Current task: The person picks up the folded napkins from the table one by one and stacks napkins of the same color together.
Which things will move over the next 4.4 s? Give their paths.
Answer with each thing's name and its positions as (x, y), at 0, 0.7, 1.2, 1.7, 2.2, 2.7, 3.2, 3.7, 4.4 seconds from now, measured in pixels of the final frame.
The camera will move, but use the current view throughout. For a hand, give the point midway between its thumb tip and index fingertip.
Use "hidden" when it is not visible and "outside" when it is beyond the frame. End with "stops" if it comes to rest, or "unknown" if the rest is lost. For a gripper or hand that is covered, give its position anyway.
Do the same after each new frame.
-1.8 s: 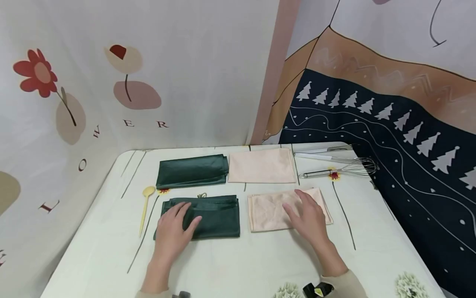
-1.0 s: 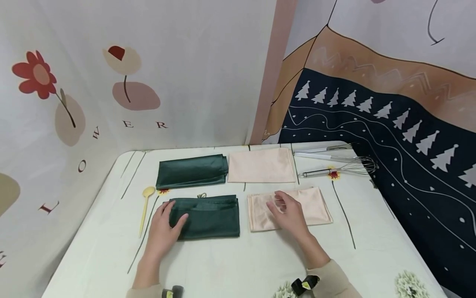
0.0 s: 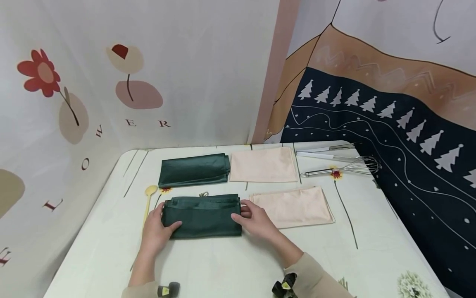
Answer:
folded dark green napkin: (202, 217) (201, 219) (200, 221) (199, 220) (200, 220) (200, 221) (199, 218) (198, 207) (200, 189)
left hand: (164, 214) (159, 210) (160, 229) (151, 217) (156, 222) (159, 225) (156, 224) (155, 212) (159, 189)
right hand: (229, 208) (220, 210) (224, 229) (224, 217) (224, 214) (222, 219) (225, 215) (225, 206) (226, 188)

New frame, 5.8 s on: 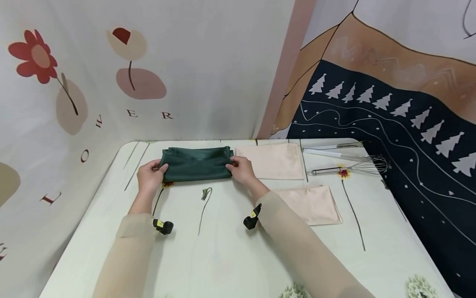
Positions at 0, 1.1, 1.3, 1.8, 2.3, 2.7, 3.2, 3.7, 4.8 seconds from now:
left hand: (158, 163) (153, 157) (153, 157) (169, 160) (188, 167) (202, 177) (212, 183) (222, 191) (245, 198)
right hand: (220, 163) (222, 154) (226, 153) (237, 158) (251, 163) (261, 169) (278, 177) (294, 184) (330, 189)

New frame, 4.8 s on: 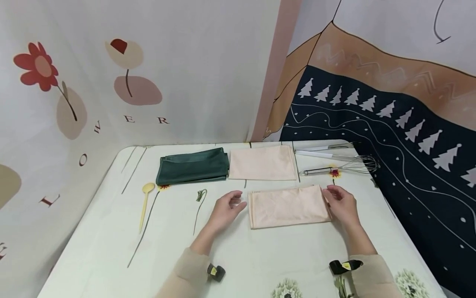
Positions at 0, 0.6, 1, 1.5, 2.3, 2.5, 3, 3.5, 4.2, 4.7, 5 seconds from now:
folded pale pink napkin: (289, 207) (290, 207) (291, 207) (292, 207) (289, 207) (288, 207) (288, 208) (288, 208) (281, 201) (276, 188) (273, 179)
left hand: (238, 198) (244, 202) (252, 200) (250, 200) (249, 208) (248, 208) (247, 211) (247, 210) (239, 200) (234, 187) (232, 177)
right hand: (320, 188) (315, 197) (314, 201) (314, 203) (312, 203) (313, 205) (314, 208) (314, 208) (307, 201) (302, 188) (300, 180)

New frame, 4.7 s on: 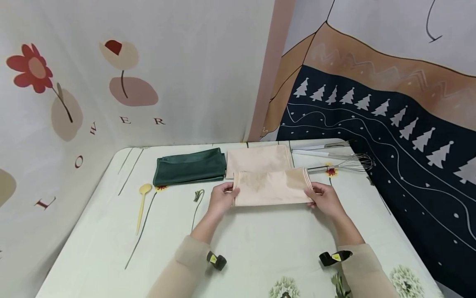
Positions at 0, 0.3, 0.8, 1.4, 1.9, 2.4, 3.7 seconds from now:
folded pale pink napkin: (273, 187) (270, 178) (265, 167) (262, 162) stops
left hand: (231, 187) (229, 177) (225, 166) (225, 159) (224, 155) (224, 155) (219, 160)
right hand: (299, 187) (297, 179) (291, 168) (286, 161) (283, 158) (282, 159) (288, 163)

